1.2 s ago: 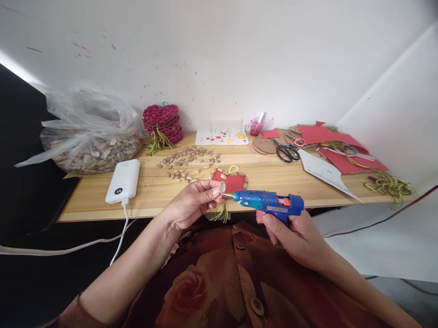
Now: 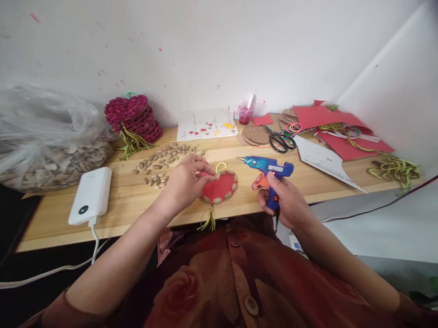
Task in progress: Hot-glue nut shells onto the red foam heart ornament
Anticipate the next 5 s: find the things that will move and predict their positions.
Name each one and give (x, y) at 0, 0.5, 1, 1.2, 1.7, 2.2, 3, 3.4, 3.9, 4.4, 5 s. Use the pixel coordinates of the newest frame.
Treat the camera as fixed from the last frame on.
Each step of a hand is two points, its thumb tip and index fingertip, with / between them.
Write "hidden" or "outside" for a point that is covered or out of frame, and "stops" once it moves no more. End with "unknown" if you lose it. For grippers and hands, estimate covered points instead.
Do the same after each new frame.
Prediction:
blue hot glue gun: (270, 169) (255, 156) (254, 157) (253, 156) stops
tan nut shell: (215, 176) (221, 176) (223, 175) (223, 175) (223, 174) (224, 175) (224, 175) stops
left hand: (214, 175)/(214, 176) (218, 175)/(220, 179) (222, 174)/(222, 179) (222, 174)/(221, 179) (218, 173)/(223, 175) (220, 175)/(221, 176) (221, 175)/(223, 177) (220, 176)/(222, 178) (220, 176)/(221, 181) (211, 184)/(224, 175) (212, 189)/(222, 181)
right hand: (267, 171)/(259, 181) (252, 155)/(246, 166) (248, 158)/(244, 168) (248, 158)/(244, 167) (247, 159)/(243, 168) stops

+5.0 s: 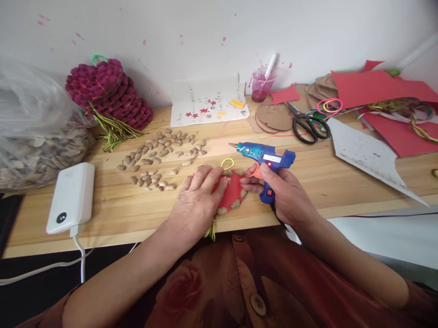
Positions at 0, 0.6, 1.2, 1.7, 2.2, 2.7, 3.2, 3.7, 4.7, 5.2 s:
blue hot glue gun: (268, 157) (268, 158) (268, 160) (268, 160) (268, 160) (269, 161) (269, 160) (287, 174) (290, 262) (287, 265)
tan nut shell: hidden hidden hidden hidden (211, 183) (215, 183) (215, 183) (212, 182) (193, 238) (192, 242)
left hand: (214, 193)/(227, 182) (211, 190)/(226, 179) (213, 193)/(228, 180) (215, 194)/(227, 181) (201, 181)/(214, 177) (213, 181)/(214, 183) (212, 182)/(216, 184) (208, 180)/(213, 183) (189, 259)/(199, 222) (189, 261)/(198, 222)
right hand: (260, 163)/(253, 170) (259, 164)/(254, 170) (259, 167)/(253, 174) (259, 168)/(253, 174) (259, 169)/(252, 174) (258, 168)/(252, 175) (259, 169)/(253, 175) (279, 182)/(265, 185) (275, 295)/(266, 293) (270, 302)/(271, 309)

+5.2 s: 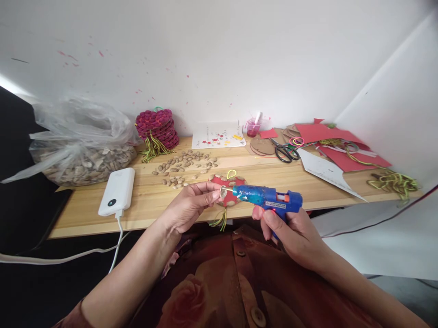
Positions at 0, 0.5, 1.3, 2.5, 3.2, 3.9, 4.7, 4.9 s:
blue hot glue gun: (270, 199) (270, 198) (269, 198) (266, 204) (267, 204) (267, 204) (272, 171) (266, 163)
tan nut shell: (222, 194) (222, 193) (221, 192) (217, 189) (217, 189) (217, 188) (221, 179) (224, 180)
left hand: (225, 194)/(222, 191) (224, 195)/(221, 192) (222, 195)/(220, 192) (217, 191)/(216, 188) (217, 190)/(216, 188) (217, 191)/(216, 188) (220, 180)/(220, 180) (219, 180)/(223, 181)
right hand: (263, 210)/(266, 232) (263, 209)/(265, 230) (263, 209)/(264, 231) (259, 215)/(265, 239) (259, 214)/(266, 237) (259, 217)/(263, 233) (269, 171)/(261, 182) (263, 163)/(258, 175)

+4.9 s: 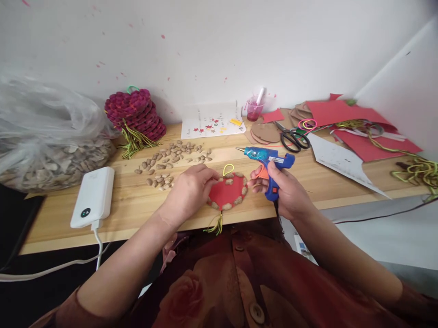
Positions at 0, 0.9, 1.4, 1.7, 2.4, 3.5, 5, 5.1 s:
blue hot glue gun: (271, 159) (260, 158) stops
left hand: (213, 179)/(218, 181) (215, 181)/(222, 181) (214, 181)/(222, 186) (214, 179)/(224, 179) (216, 179)/(221, 181) (216, 180)/(220, 182) (213, 193)/(224, 181) (216, 196)/(225, 183)
right hand: (268, 161)/(259, 173) (255, 161)/(249, 171) (255, 161)/(249, 171) stops

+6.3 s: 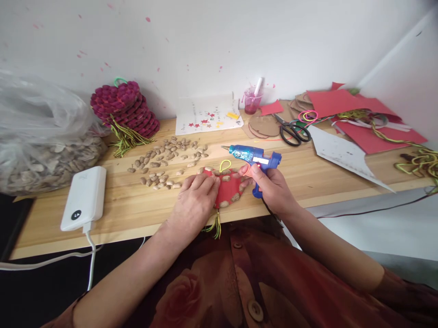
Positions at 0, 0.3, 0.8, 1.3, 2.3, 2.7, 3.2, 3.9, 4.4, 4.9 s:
blue hot glue gun: (257, 158) (243, 168) (231, 169) (248, 161) (261, 155) (260, 155) (258, 156) (258, 156) (257, 156) (263, 154)
left hand: (214, 192)/(220, 181) (215, 192)/(221, 182) (215, 194)/(219, 185) (213, 191)/(220, 181) (223, 191)/(229, 179) (223, 191)/(226, 182) (223, 191)/(227, 184) (207, 190)/(222, 176) (217, 193)/(223, 177) (222, 192)/(224, 177)
right hand: (250, 165)/(242, 173) (238, 179)/(228, 176) (229, 180)/(220, 170) (243, 172)/(235, 172) (257, 159)/(247, 166) (256, 159)/(246, 167) (253, 161)/(244, 167) (256, 161)/(246, 167) (255, 162)/(245, 168) (261, 157)/(250, 166)

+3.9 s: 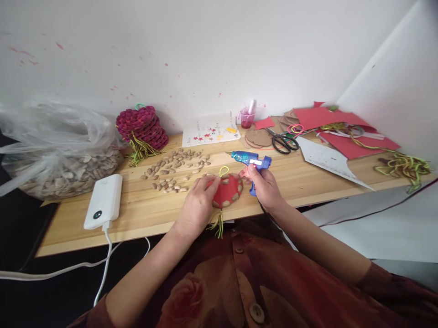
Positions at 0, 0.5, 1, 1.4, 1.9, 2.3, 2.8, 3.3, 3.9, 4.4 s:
blue hot glue gun: (252, 161) (251, 161) (256, 160) (258, 159) (257, 158) (251, 161) (241, 167) (237, 167) (258, 158) (260, 159)
left hand: (210, 193)/(223, 180) (219, 195)/(224, 182) (223, 195)/(224, 181) (219, 192)/(224, 182) (221, 192)/(225, 185) (220, 191)/(225, 182) (220, 193)/(224, 183) (224, 194)/(224, 182) (205, 191)/(219, 177) (182, 183)/(184, 185)
right hand: (250, 164)/(243, 172) (249, 165)/(242, 173) (254, 162)/(246, 170) (256, 159)/(249, 168) (255, 160)/(247, 167) (248, 166)/(243, 172) (237, 175)/(233, 172) (234, 175)/(231, 175) (255, 160)/(247, 169) (258, 159)/(249, 168)

